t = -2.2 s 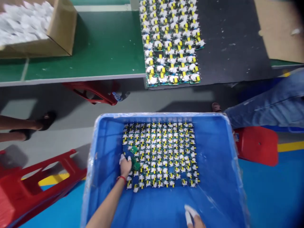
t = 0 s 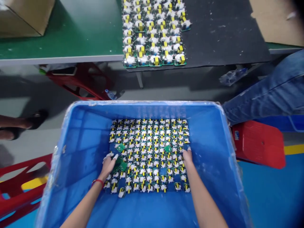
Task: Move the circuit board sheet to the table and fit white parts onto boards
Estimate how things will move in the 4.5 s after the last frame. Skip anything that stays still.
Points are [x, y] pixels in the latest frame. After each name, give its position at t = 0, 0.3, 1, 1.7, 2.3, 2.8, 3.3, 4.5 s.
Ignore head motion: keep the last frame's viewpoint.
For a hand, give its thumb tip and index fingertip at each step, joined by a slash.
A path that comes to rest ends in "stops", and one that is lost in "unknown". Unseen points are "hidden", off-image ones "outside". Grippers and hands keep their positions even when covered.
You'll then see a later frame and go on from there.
blue sheet of circuit boards: [149, 155] [150, 156] [153, 158] [153, 158] [153, 159] [153, 158] [154, 161] [154, 165]
left hand: [115, 155]/[113, 154] [117, 156]/[114, 155] [114, 156]/[112, 155] [116, 158]/[114, 157] [115, 159]/[114, 157] [116, 158]/[114, 156] [113, 159]/[112, 156] [109, 162]/[108, 160]

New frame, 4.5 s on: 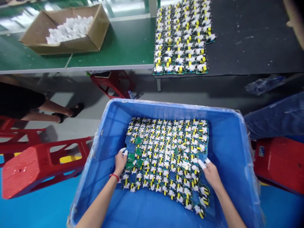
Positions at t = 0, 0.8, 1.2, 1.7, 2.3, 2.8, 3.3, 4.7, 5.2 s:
blue sheet of circuit boards: [166, 160] [161, 181] [161, 194] [169, 210] outside outside outside outside outside
left hand: [128, 150]/[127, 149] [101, 159]/[100, 156] [83, 170]/[84, 165] [73, 176]/[73, 167] [55, 197]/[60, 184] unknown
right hand: [199, 162]/[197, 157] [228, 185]/[218, 170] [251, 213]/[234, 189] [275, 222]/[257, 198] outside unknown

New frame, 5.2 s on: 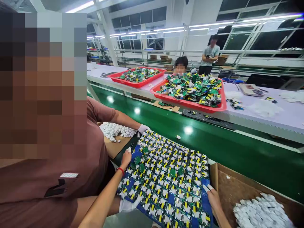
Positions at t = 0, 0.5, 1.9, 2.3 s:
blue sheet of circuit boards: [166, 177] [167, 173] outside outside
left hand: [133, 150]/[132, 150] [131, 144]/[132, 145] unknown

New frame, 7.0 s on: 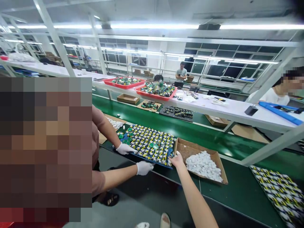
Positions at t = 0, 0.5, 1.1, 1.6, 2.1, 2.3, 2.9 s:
blue sheet of circuit boards: [147, 142] [157, 138] stops
right hand: [176, 148]/[172, 148] [208, 174]/[201, 173] [215, 174]/[212, 174] [228, 179]/[224, 178] [216, 154]/[215, 154] [213, 147]/[207, 150] [201, 139]/[196, 141]

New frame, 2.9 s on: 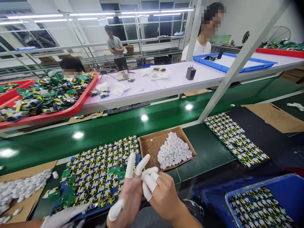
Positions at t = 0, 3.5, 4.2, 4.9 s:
small green circuit board: hidden hidden [138, 177] [129, 190]
left hand: [122, 191]/[133, 155] [137, 178]/[134, 176] [141, 176]/[140, 172] [121, 188]/[132, 179]

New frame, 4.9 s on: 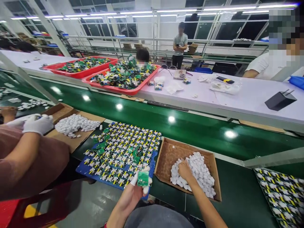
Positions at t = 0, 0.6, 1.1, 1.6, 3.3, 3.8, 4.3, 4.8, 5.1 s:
small green circuit board: [143, 179] [142, 178] [144, 184] [141, 190] [129, 169] [132, 174] [160, 177] [172, 186] [181, 188]
small white plastic part: hidden hidden hidden hidden hidden hidden [171, 178] [181, 184] [191, 187]
left hand: [139, 173]/[148, 171] [151, 179]/[148, 174] [139, 182]/[139, 172] [136, 188]/[139, 179] [124, 176]/[126, 167] [118, 178]/[132, 162] [151, 178]/[161, 166] [172, 186]/[181, 172] [182, 187]/[189, 171]

